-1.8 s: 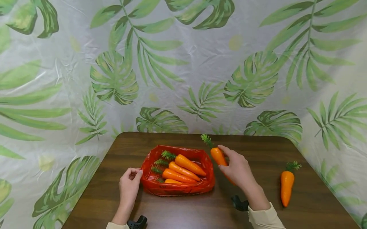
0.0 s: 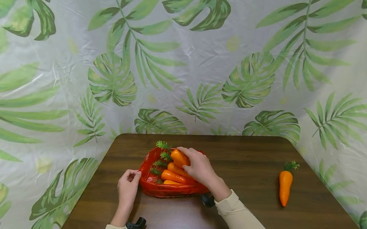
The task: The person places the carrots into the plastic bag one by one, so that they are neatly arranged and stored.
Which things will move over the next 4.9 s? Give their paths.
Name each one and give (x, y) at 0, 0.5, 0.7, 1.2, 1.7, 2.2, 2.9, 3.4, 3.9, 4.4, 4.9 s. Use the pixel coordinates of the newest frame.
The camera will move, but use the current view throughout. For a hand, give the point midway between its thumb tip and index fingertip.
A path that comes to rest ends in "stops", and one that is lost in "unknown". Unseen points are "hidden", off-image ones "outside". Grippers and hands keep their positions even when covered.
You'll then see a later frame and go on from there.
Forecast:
orange carrot with green top: (183, 160) (180, 168) (179, 169) (179, 171) (180, 171) (183, 173) (190, 175) stops
right hand: (182, 157) (181, 164) (180, 167) (181, 168) (181, 168) (183, 167) (199, 162) (213, 160) (232, 161) (253, 166) (269, 170)

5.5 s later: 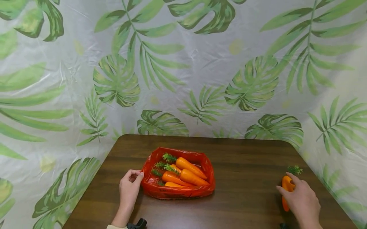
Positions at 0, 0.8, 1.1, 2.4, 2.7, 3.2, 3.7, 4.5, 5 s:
orange carrot with green top: (287, 188) (285, 188) (285, 189) (270, 182) (264, 178) (254, 173) (246, 167) (230, 161) (218, 158)
right hand: (282, 177) (285, 183) (284, 184) (271, 176) (265, 173) (256, 168) (248, 163) (232, 156) (220, 154)

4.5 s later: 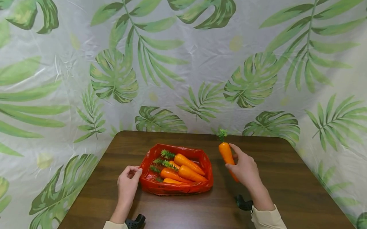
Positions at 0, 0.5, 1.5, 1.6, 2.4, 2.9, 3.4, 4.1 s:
orange carrot with green top: (228, 158) (217, 155) (191, 158) (188, 160) (180, 170) (178, 176) stops
right hand: (230, 153) (218, 151) (192, 155) (189, 157) (181, 168) (181, 174) (182, 176) (182, 171)

